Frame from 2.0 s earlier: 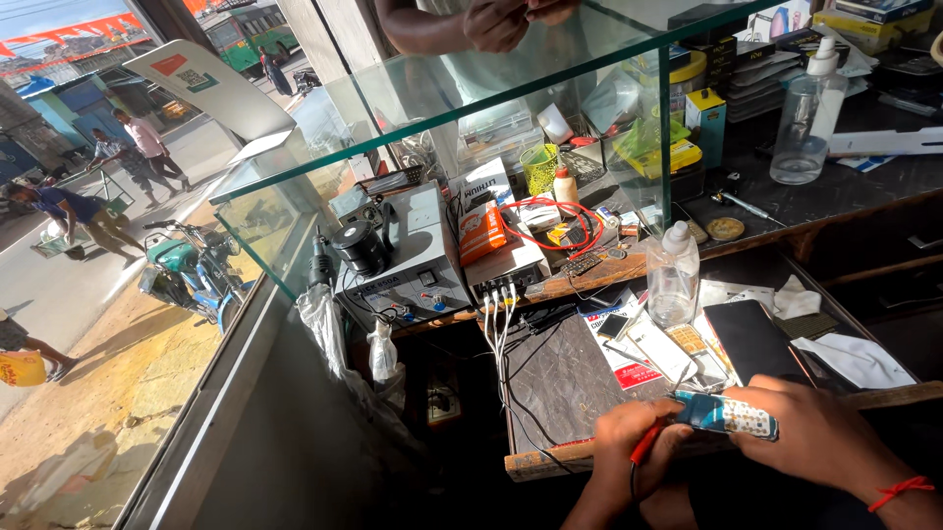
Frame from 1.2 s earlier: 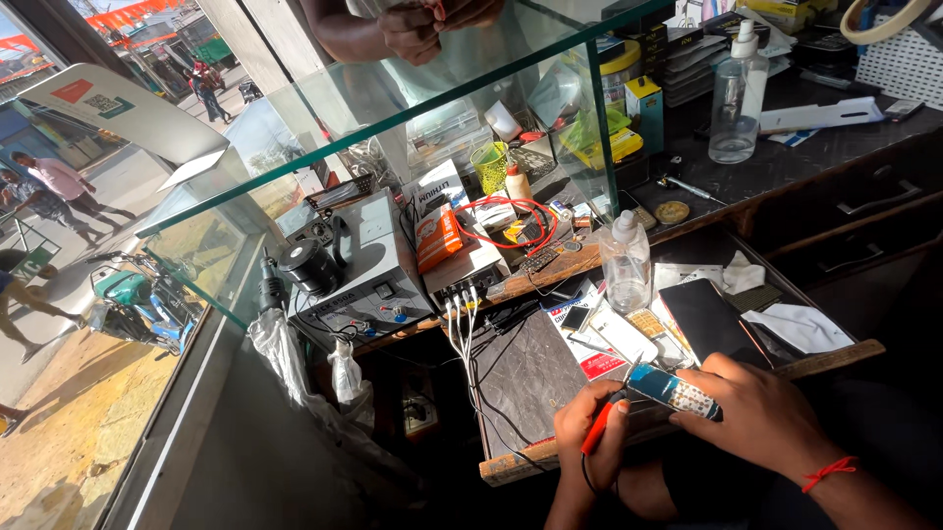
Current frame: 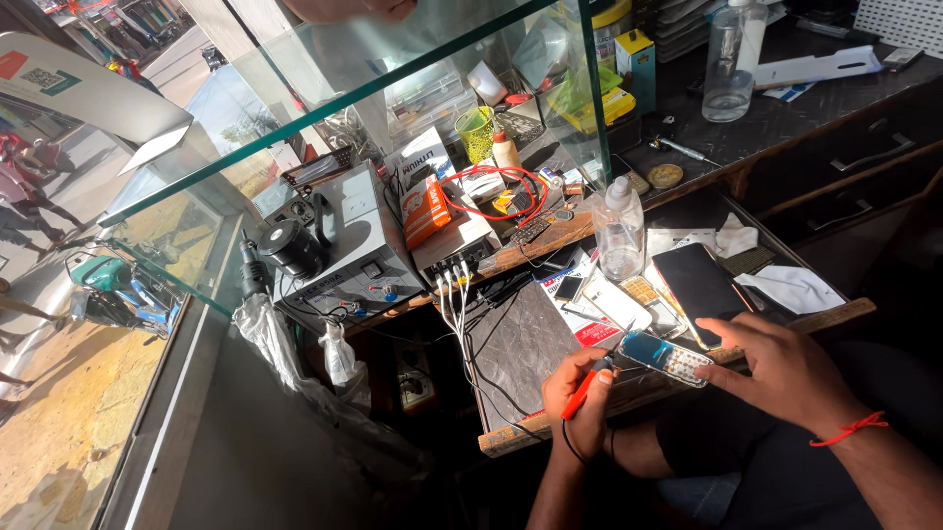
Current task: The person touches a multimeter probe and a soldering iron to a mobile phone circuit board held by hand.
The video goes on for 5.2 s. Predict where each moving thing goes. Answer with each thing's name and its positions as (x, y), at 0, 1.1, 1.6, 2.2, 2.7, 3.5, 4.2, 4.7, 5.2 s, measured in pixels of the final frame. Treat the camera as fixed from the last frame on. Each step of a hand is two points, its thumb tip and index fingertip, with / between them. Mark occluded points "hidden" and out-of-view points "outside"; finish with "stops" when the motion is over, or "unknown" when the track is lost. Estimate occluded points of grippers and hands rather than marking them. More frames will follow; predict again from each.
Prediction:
red-handled soldering iron: (584, 390) (519, 373) (500, 364) (503, 367) (509, 366) (511, 377) (503, 382) (503, 379) (495, 382)
left hand: (607, 372)/(606, 355) (522, 421)/(524, 332) (511, 403)/(498, 325) (517, 400)/(499, 331) (525, 395)/(505, 331) (524, 408)/(512, 339) (518, 382)/(513, 347) (521, 380)/(514, 348) (512, 380)/(505, 351)
right hand: (691, 373)/(695, 318) (934, 442)/(870, 323) (897, 331)/(867, 293) (904, 322)/(867, 270) (924, 377)/(889, 258) (853, 306)/(833, 270) (866, 358)/(860, 281) (798, 339)/(819, 244) (590, 192)/outside

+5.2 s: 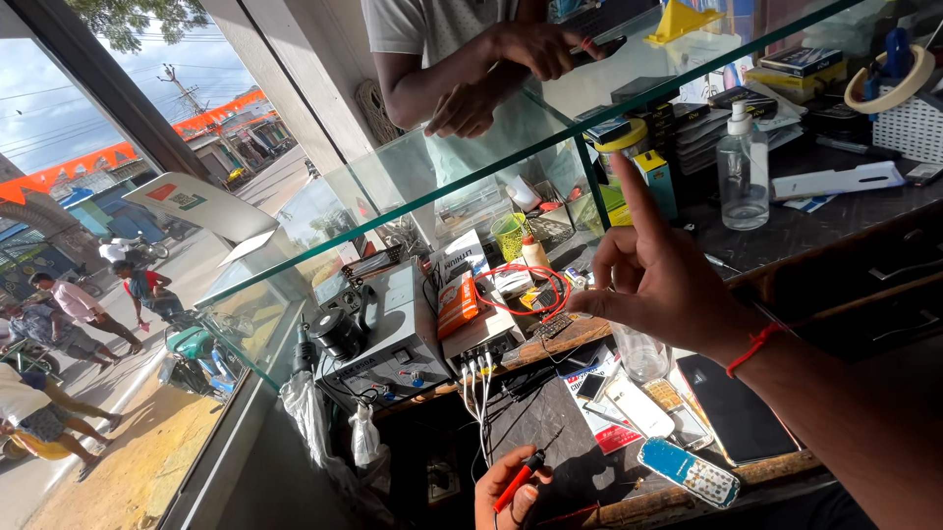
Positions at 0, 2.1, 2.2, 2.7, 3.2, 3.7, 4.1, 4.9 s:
blue and white phone circuit board: (688, 473) hidden (690, 494) (714, 485) (725, 494) (725, 504) stops
red-handled soldering iron: (519, 481) (502, 502) (503, 502) (515, 503) outside outside outside outside
left hand: (534, 481)/(531, 449) (518, 493)/(531, 475) (519, 491)/(532, 476) (540, 479)/(555, 478) outside/(618, 525) outside outside outside

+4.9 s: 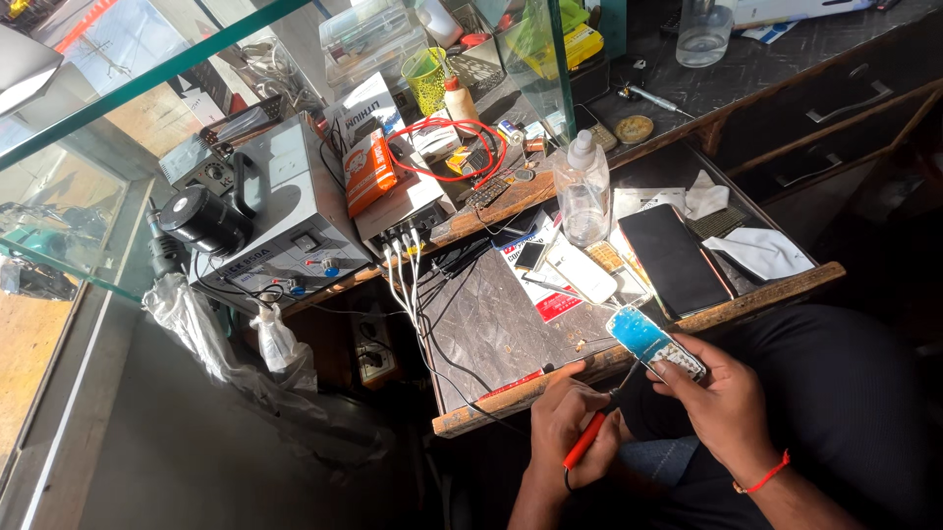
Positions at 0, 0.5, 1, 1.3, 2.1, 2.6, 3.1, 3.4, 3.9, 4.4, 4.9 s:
red-handled soldering iron: (588, 434) (590, 434) (590, 435) (591, 436) (600, 438) (609, 429) (593, 423) (599, 436) stops
left hand: (612, 419)/(605, 405) (613, 415)/(607, 404) (613, 416)/(607, 404) (615, 416)/(607, 405) (620, 414)/(614, 404) (629, 403)/(623, 394) (612, 396)/(603, 389) (620, 415)/(610, 404) stops

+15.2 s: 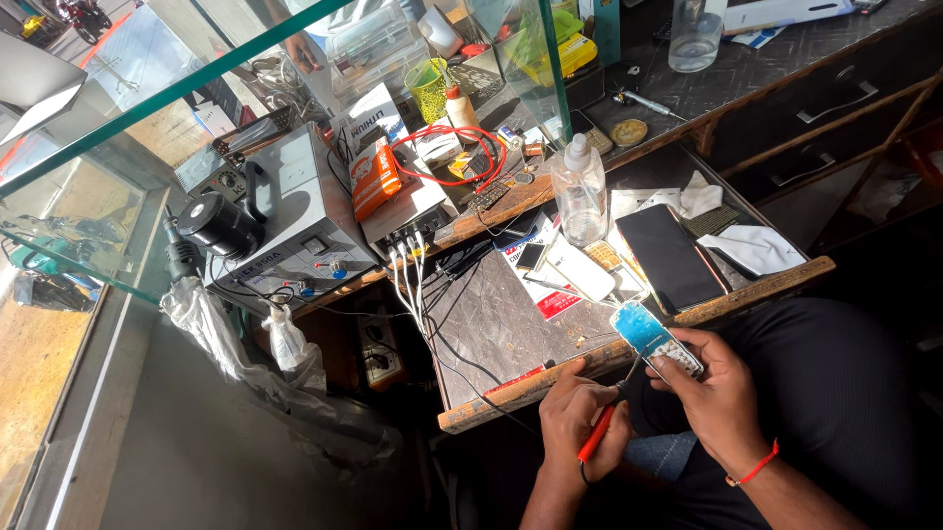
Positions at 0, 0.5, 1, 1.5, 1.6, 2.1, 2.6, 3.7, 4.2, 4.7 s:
red-handled soldering iron: (598, 428) (599, 430) (598, 428) (579, 413) (572, 411) (581, 406) stops
left hand: (621, 408)/(615, 398) (621, 410)/(616, 397) (621, 406)/(615, 396) (610, 398)/(594, 381) (608, 396)/(590, 384) (612, 393)/(599, 385) stops

